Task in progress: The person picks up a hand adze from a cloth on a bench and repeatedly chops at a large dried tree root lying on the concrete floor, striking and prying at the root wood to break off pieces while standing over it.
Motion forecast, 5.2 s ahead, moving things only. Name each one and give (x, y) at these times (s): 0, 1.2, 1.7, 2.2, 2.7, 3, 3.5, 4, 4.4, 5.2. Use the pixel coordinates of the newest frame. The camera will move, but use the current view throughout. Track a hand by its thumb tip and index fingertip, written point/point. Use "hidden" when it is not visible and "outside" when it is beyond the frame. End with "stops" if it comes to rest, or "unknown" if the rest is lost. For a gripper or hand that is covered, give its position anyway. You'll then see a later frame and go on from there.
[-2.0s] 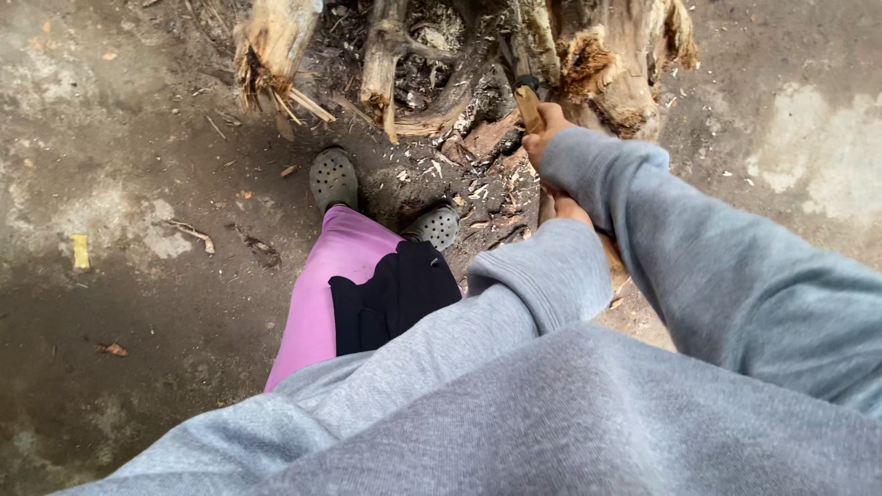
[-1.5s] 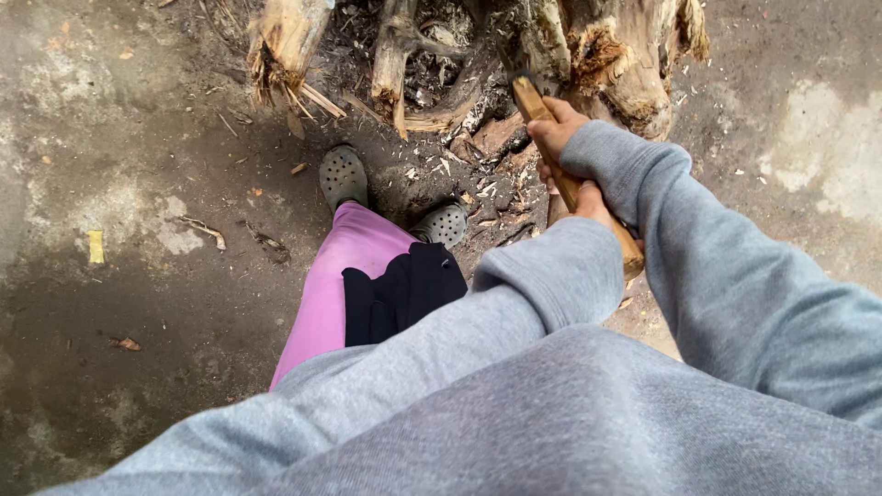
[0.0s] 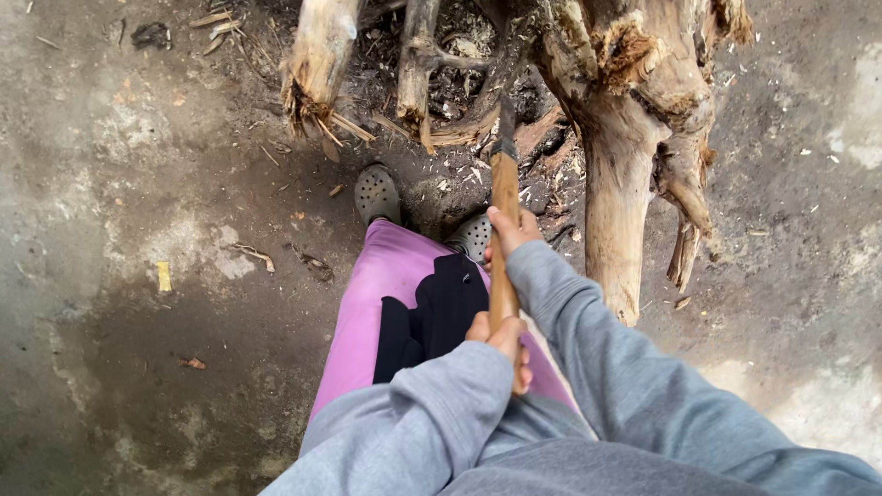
wooden-handled chisel-like adze: (506, 241) (483, 183) (508, 234) (546, 207) (569, 204) (576, 194) (595, 192) (586, 185) (581, 176) (590, 142)
left hand: (521, 323)/(510, 323) (472, 253)/(459, 266) (498, 304)/(500, 328) (550, 239)/(551, 283) (630, 288)/(577, 256) (620, 224)/(593, 262) (640, 236)/(600, 272) (603, 219)/(639, 260) (606, 210)/(627, 242) (631, 187)/(605, 202)
right hand: (491, 211)/(502, 216) (491, 161)/(472, 178) (495, 207)/(521, 195) (535, 173)/(545, 166) (552, 162)/(558, 157) (549, 159)/(562, 146) (582, 145)/(580, 157) (556, 156)/(570, 128) (553, 157)/(572, 138) (591, 98)/(563, 114)

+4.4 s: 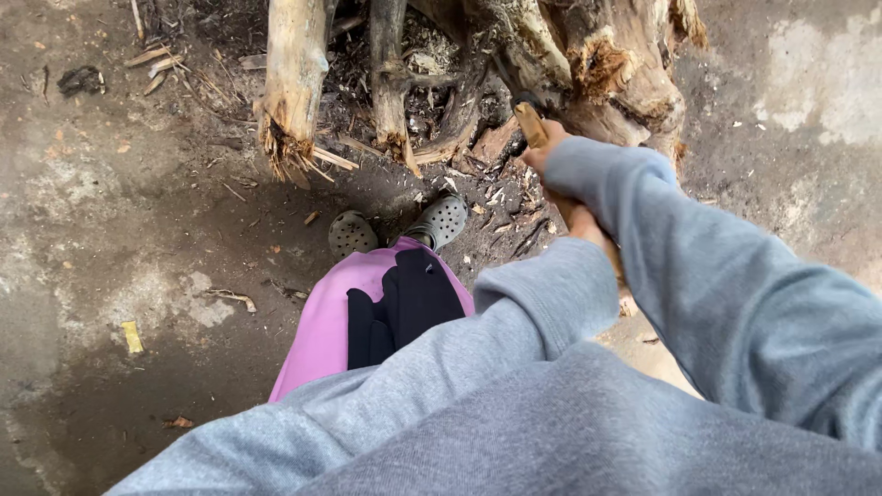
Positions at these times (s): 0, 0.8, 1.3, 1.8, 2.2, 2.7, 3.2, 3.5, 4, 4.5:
wooden-handled chisel-like adze: (554, 172) (560, 140) (527, 80) (498, 83) (517, 99) (523, 106) (533, 103) (532, 108) (503, 104) (485, 92)
left hand: (584, 202)/(605, 228) (605, 178)/(581, 194) (550, 121)/(534, 145) (534, 140)/(497, 153) (525, 137)/(518, 160) (559, 154)/(558, 189) (569, 134)/(552, 158) (572, 167)/(543, 183) (523, 175)/(482, 192) (486, 192)/(457, 175)
right hand: (525, 157)/(539, 137) (556, 99)/(530, 116) (537, 59)/(516, 74) (514, 59)/(490, 79) (523, 69)/(508, 96) (502, 82)/(510, 70) (538, 69)/(516, 92) (547, 84)/(530, 112) (519, 85)/(497, 113) (508, 87)/(482, 103)

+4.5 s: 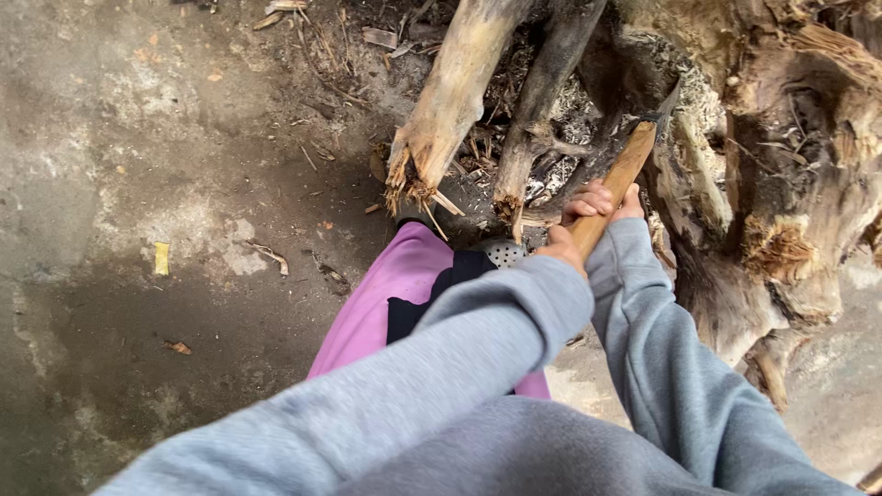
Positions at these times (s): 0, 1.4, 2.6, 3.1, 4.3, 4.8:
wooden-handled chisel-like adze: (616, 182) (655, 228) (669, 336) (692, 329) (692, 331) (708, 287)
left hand: (576, 281)/(551, 249) (656, 298)/(606, 286) (689, 405)/(671, 415) (745, 393)/(699, 386) (742, 423)/(686, 399) (765, 366)/(705, 339)
right hand: (638, 182)/(608, 193) (681, 195)/(649, 218) (674, 284)/(658, 281) (679, 295)/(689, 272) (704, 273)/(677, 284) (725, 259)/(689, 242)

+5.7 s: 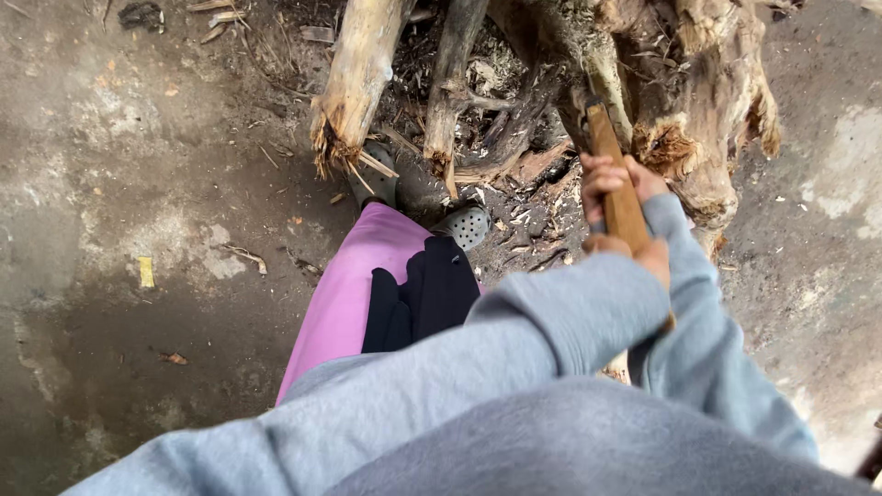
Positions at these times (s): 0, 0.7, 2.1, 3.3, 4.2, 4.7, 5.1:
wooden-handled chisel-like adze: (617, 193) (618, 162) (717, 255) (687, 276) (652, 267) (661, 302) (708, 292)
left hand: (665, 240)/(624, 238) (654, 200)/(619, 203) (739, 391)/(697, 388) (723, 397)/(659, 360) (669, 359)/(655, 349) (676, 361)/(678, 384) (741, 348)/(735, 371)
right hand: (627, 155)/(585, 156) (617, 128)/(588, 125) (735, 235)/(681, 254) (685, 248)/(698, 203) (650, 256)/(628, 258) (667, 281)/(678, 233) (723, 270)/(719, 219)

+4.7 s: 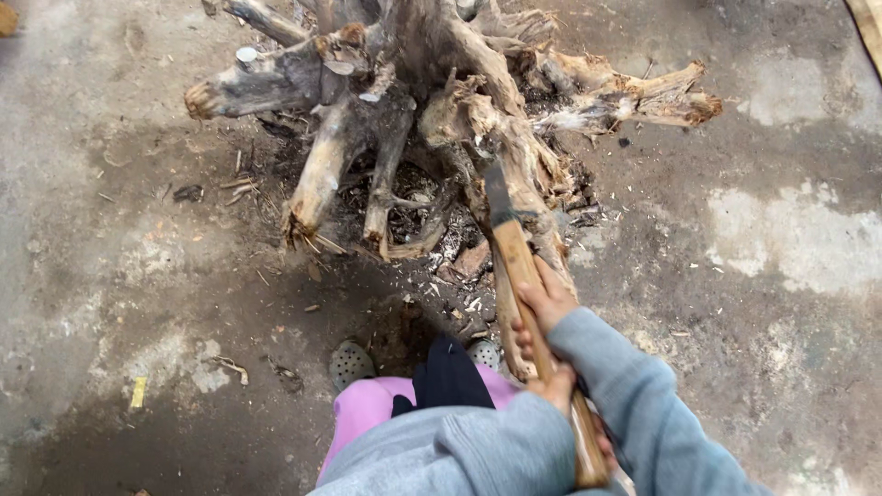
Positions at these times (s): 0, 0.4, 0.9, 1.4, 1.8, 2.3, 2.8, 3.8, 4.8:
wooden-handled chisel-like adze: (532, 310) (562, 296) (575, 305) (560, 283) (600, 289) (601, 276) (567, 260) (529, 219) (553, 205)
left hand: (562, 360)/(574, 385) (609, 341)/(622, 370) (641, 386)/(643, 406) (646, 363)/(651, 382) (715, 364)/(706, 381) (685, 322)/(665, 337) (619, 271)/(630, 296) (546, 223)/(583, 249) (558, 219)/(623, 230)
right hand: (520, 286)/(527, 258) (545, 266)/(546, 242) (567, 282)/(560, 266) (546, 268)/(546, 240) (597, 280)/(586, 260) (578, 253)/(573, 278) (523, 220)/(522, 234) (495, 189)/(496, 207) (516, 194)/(507, 175)

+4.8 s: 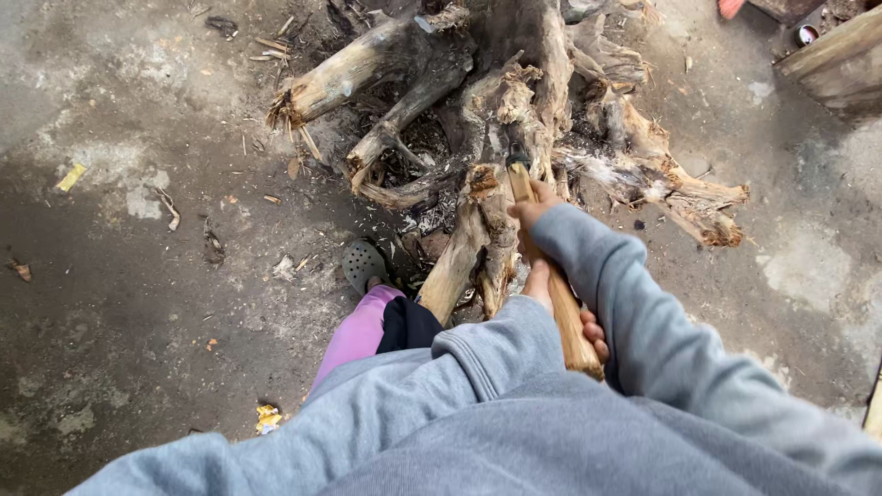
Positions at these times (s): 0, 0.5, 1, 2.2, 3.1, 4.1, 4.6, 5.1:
wooden-handled chisel-like adze: (542, 248) (534, 253) (555, 254) (549, 268) (544, 253) (513, 265) (520, 257) (526, 290)
left hand: (538, 264)/(589, 310) (558, 290)/(561, 316) (599, 293)/(580, 320) (607, 327)/(560, 326) (585, 293)/(582, 316) (517, 283)/(534, 310) (531, 262)/(565, 316) (555, 329)/(558, 344)
right hand: (514, 217)/(518, 194) (509, 200)/(510, 183) (533, 198)/(509, 209) (544, 209)/(520, 229) (529, 211)/(525, 236) (496, 198)/(492, 223) (499, 198)/(497, 207) (516, 210)/(508, 239)

